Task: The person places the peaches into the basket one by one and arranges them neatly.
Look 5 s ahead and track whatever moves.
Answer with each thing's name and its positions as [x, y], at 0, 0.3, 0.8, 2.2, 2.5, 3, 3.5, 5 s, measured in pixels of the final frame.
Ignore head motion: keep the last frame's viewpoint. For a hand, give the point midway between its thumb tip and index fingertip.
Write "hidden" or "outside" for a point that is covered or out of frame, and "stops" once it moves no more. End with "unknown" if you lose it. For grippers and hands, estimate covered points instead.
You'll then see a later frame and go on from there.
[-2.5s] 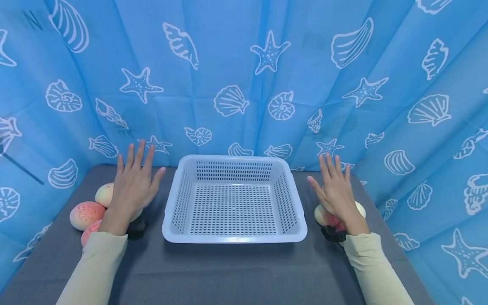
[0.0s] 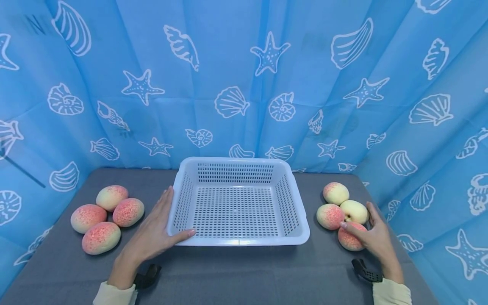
pink peach: [352, 236] [352, 236] [353, 236] [323, 180] [269, 162] [217, 171] [204, 183] [201, 189]
right hand: [362, 212] [363, 212] [369, 224] [323, 179] [268, 165] [216, 175] [203, 186] [211, 183]

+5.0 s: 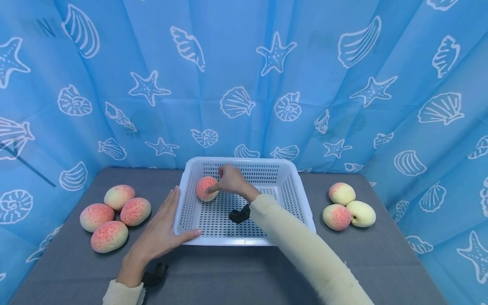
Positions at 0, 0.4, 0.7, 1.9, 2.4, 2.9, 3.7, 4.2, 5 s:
yellow and pink peach: [336, 217] [336, 217] [336, 217] [337, 216] [339, 204] [302, 167] [235, 187] stops
right hand: [216, 183] [255, 167] [306, 180] [341, 217] [344, 206] [308, 169] [237, 188] stops

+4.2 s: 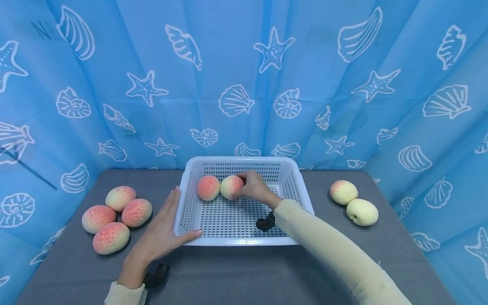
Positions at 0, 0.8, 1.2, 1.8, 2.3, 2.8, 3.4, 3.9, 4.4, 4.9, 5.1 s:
pale yellow peach: [362, 212] [362, 212] [362, 212] [362, 212] [362, 212] [362, 211] [369, 188] [291, 156] [254, 173] [254, 185] [254, 185]
right hand: [235, 187] [238, 186] [241, 184] [284, 164] [368, 184] [369, 211] [375, 188] [297, 156] [257, 174] [257, 188] [258, 190]

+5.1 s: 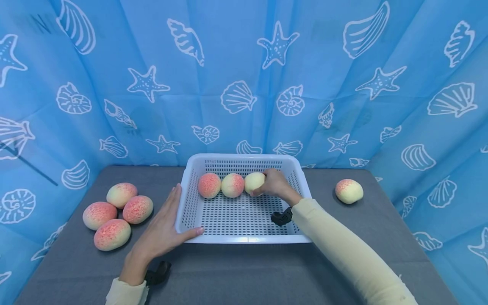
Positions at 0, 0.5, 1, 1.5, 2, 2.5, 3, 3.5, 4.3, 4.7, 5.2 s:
yellow peach with pink blush: [349, 191] [349, 191] [349, 191] [349, 191] [349, 191] [349, 191] [349, 193] [332, 168] [210, 195] [204, 210] [207, 222]
right hand: [259, 188] [259, 188] [259, 188] [269, 171] [320, 154] [357, 176] [353, 188] [335, 164] [208, 197] [202, 215] [204, 220]

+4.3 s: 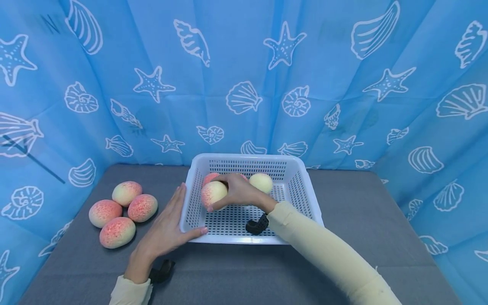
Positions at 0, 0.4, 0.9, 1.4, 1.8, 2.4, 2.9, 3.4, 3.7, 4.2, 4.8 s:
yellow peach with pink blush: [214, 195] [208, 210] [210, 224] [208, 222] [209, 226] stops
right hand: [212, 197] [206, 215] [208, 220] [213, 223] [222, 206] [305, 198] [311, 213] stops

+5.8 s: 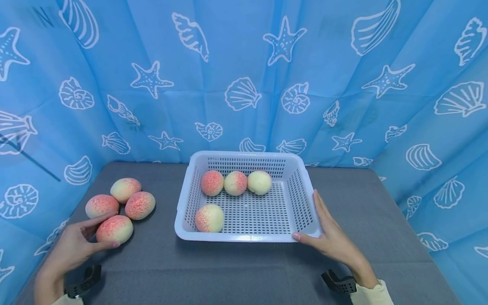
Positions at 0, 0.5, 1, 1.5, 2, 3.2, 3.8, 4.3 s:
red-speckled peach: [114, 230] [138, 212] [228, 207] [244, 218] stops
left hand: [121, 228] [142, 209] [232, 204] [253, 216] [249, 217] [179, 186] [139, 201] [141, 197]

